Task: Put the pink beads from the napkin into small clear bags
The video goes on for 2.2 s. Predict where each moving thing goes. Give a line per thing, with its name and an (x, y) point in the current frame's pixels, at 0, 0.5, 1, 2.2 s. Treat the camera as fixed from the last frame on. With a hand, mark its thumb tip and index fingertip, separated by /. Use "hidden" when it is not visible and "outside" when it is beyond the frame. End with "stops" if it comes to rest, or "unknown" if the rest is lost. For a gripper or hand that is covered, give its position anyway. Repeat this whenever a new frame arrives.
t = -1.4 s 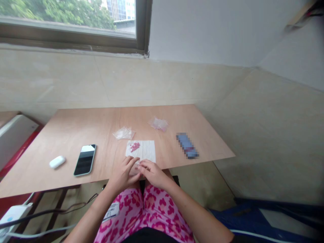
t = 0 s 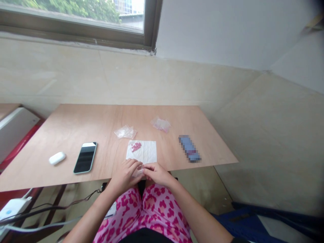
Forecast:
small clear plastic bag: (139, 171) (134, 167) (123, 156) (121, 153)
left hand: (142, 173)/(143, 166) (138, 171)/(135, 163) (126, 160)/(124, 151) (125, 157)/(122, 148)
right hand: (141, 170)/(142, 176) (139, 171)/(136, 175) (133, 156)/(130, 151) (133, 152)/(131, 152)

